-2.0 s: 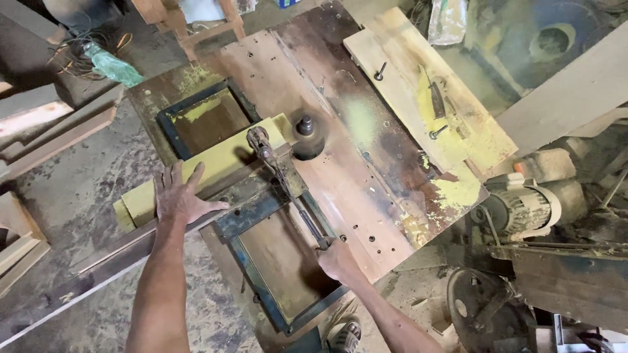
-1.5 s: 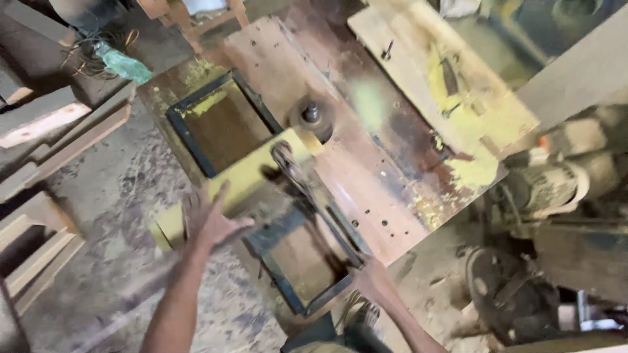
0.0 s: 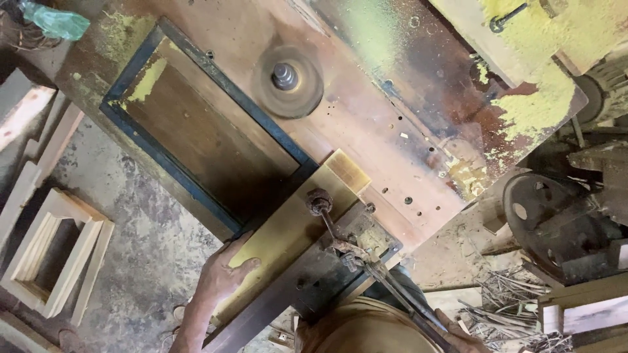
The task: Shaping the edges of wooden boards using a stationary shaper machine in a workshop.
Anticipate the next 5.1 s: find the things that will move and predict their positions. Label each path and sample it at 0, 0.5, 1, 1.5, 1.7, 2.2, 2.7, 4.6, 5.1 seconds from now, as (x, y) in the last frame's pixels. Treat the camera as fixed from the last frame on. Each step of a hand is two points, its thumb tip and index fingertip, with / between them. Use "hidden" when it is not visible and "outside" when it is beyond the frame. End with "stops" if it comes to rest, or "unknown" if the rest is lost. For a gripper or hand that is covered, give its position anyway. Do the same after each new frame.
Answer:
yellow wooden board: (285, 235) (275, 242) (259, 248) (214, 220) (206, 218) (181, 190) (230, 235) outside outside
sliding metal carriage with clamp lever and long fence: (334, 263) (328, 274) (309, 287) (274, 261) (269, 246) (244, 215) (294, 274) outside outside
left hand: (258, 261)/(248, 233) (258, 260)/(250, 233) (298, 277)/(246, 229) (252, 243)/(202, 200) (245, 238)/(194, 195) (225, 216)/(172, 166) (256, 258)/(213, 212) unknown
right hand: (436, 352)/(425, 319) (431, 330)/(429, 327) (412, 306)/(409, 304) (365, 286)/(373, 291) (356, 270)/(366, 274) (337, 247)/(347, 250) (384, 289)/(378, 273) outside outside

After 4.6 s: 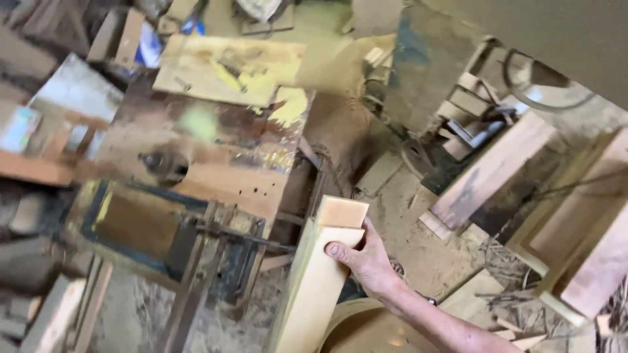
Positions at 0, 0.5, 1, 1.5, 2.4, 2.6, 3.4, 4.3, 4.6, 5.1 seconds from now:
yellow wooden board: (316, 279) (325, 263) (326, 248) (411, 210) (475, 211) (484, 220) (519, 214) (533, 184) stops
pinkish-brown wooden board: (601, 263) (601, 263) (601, 263) (601, 263) (601, 263) (601, 263) (601, 263) (601, 263) outside (533, 317)
steel wrench: hidden hidden hidden hidden (477, 160) (477, 160) (463, 171) (458, 167) stops
right hand: (334, 251)/(340, 217) (364, 261)/(361, 242) (332, 270)/(326, 251) (438, 207)/(424, 206) (478, 234)/(452, 233) (486, 248)/(457, 244) (535, 233)/(494, 240) (570, 246)/(625, 259) (606, 246)/(625, 263) (492, 348)/(492, 328)

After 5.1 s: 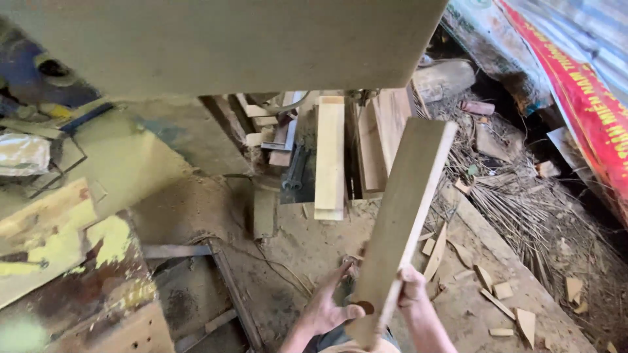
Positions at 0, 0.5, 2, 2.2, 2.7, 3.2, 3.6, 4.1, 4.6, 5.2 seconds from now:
pinkish-brown wooden board: (402, 230) (303, 292) (242, 351) outside outside outside outside outside stops
left hand: (359, 313)/(351, 267) outside/(255, 327) outside outside outside outside outside outside outside outside
right hand: (400, 276)/(391, 261) (321, 282)/(315, 252) (250, 257)/(208, 292) (212, 310)/(195, 303) outside/(213, 347) outside outside outside outside outside/(224, 352)

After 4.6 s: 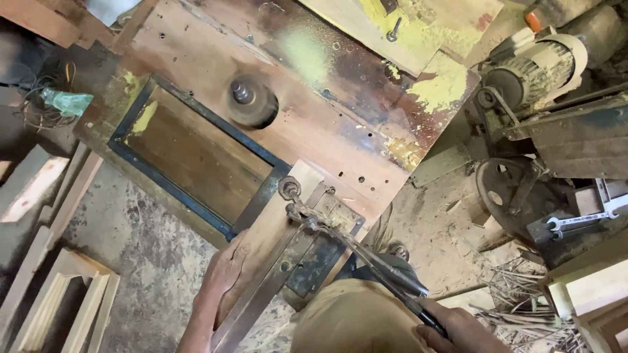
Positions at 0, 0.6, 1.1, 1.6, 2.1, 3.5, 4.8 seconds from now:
pinkish-brown wooden board: (263, 240) (260, 239) (258, 249) (240, 236) (210, 215) (194, 204) (186, 201)
sliding metal carriage with clamp lever and long fence: (309, 250) (305, 252) (296, 264) (279, 267) (250, 238) (230, 217) (225, 213)
left hand: (246, 244)/(247, 232) (248, 250)/(243, 232) (291, 254)/(239, 235) (267, 236)/(224, 220) (241, 216)/(198, 201) (223, 204)/(179, 191) (215, 197)/(174, 184)
right hand: (415, 325)/(404, 303) (398, 301)/(407, 270) (411, 295)/(403, 278) (382, 288)/(376, 257) (342, 255)/(349, 253) (331, 234)/(336, 228) (322, 235)/(332, 210)

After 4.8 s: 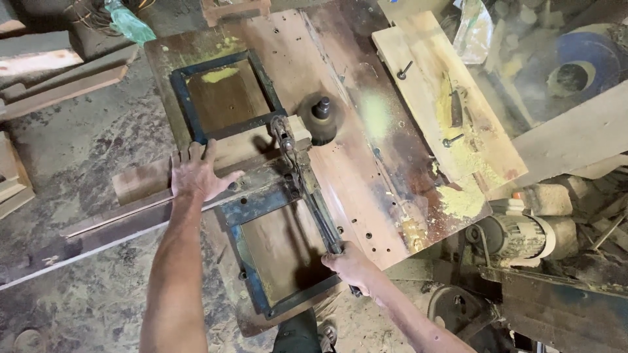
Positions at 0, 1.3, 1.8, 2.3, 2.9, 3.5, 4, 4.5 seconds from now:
pinkish-brown wooden board: (214, 160) (208, 152) (207, 150) (204, 144) (231, 204) (245, 213) (236, 217) (220, 174)
sliding metal carriage with clamp lever and long fence: (262, 188) (258, 179) (257, 177) (256, 171) (279, 233) (289, 242) (281, 246) (265, 203)
left hand: (243, 172)/(212, 139) (241, 165)/(209, 132) (239, 163)/(208, 130) (237, 157)/(206, 124) (242, 208)/(227, 181) (248, 215)/(236, 193) (265, 241)/(236, 199) (250, 188)/(221, 158)
right hand: (323, 261)/(337, 246) (319, 253)/(331, 238) (317, 251)/(328, 243) (313, 244)/(324, 243) (351, 317)/(348, 306) (375, 335)/(355, 313) (356, 337)/(351, 307) (334, 283)/(334, 251)

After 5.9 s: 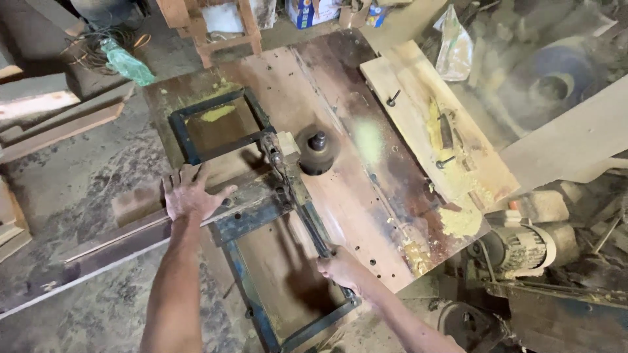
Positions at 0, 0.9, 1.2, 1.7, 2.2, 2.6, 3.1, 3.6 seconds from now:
pinkish-brown wooden board: (206, 176) (247, 252) (247, 254) (244, 252) (225, 210) (221, 200) (217, 191) (212, 180)
sliding metal carriage with clamp lever and long fence: (253, 201) (293, 282) (293, 285) (289, 280) (270, 236) (266, 228) (261, 218) (256, 206)
left hand: (235, 186)/(208, 163) (243, 260)/(245, 251) (247, 260)/(237, 240) (268, 271)/(240, 232) (248, 223)/(223, 192) (244, 214)/(218, 184) (240, 204)/(215, 176) (234, 193)/(211, 165)
right hand: (316, 269)/(320, 241) outside/(365, 341) outside/(370, 337) outside/(364, 337) (344, 318)/(340, 277) (336, 305)/(342, 294) (330, 293)/(328, 258) (318, 271)/(315, 246)

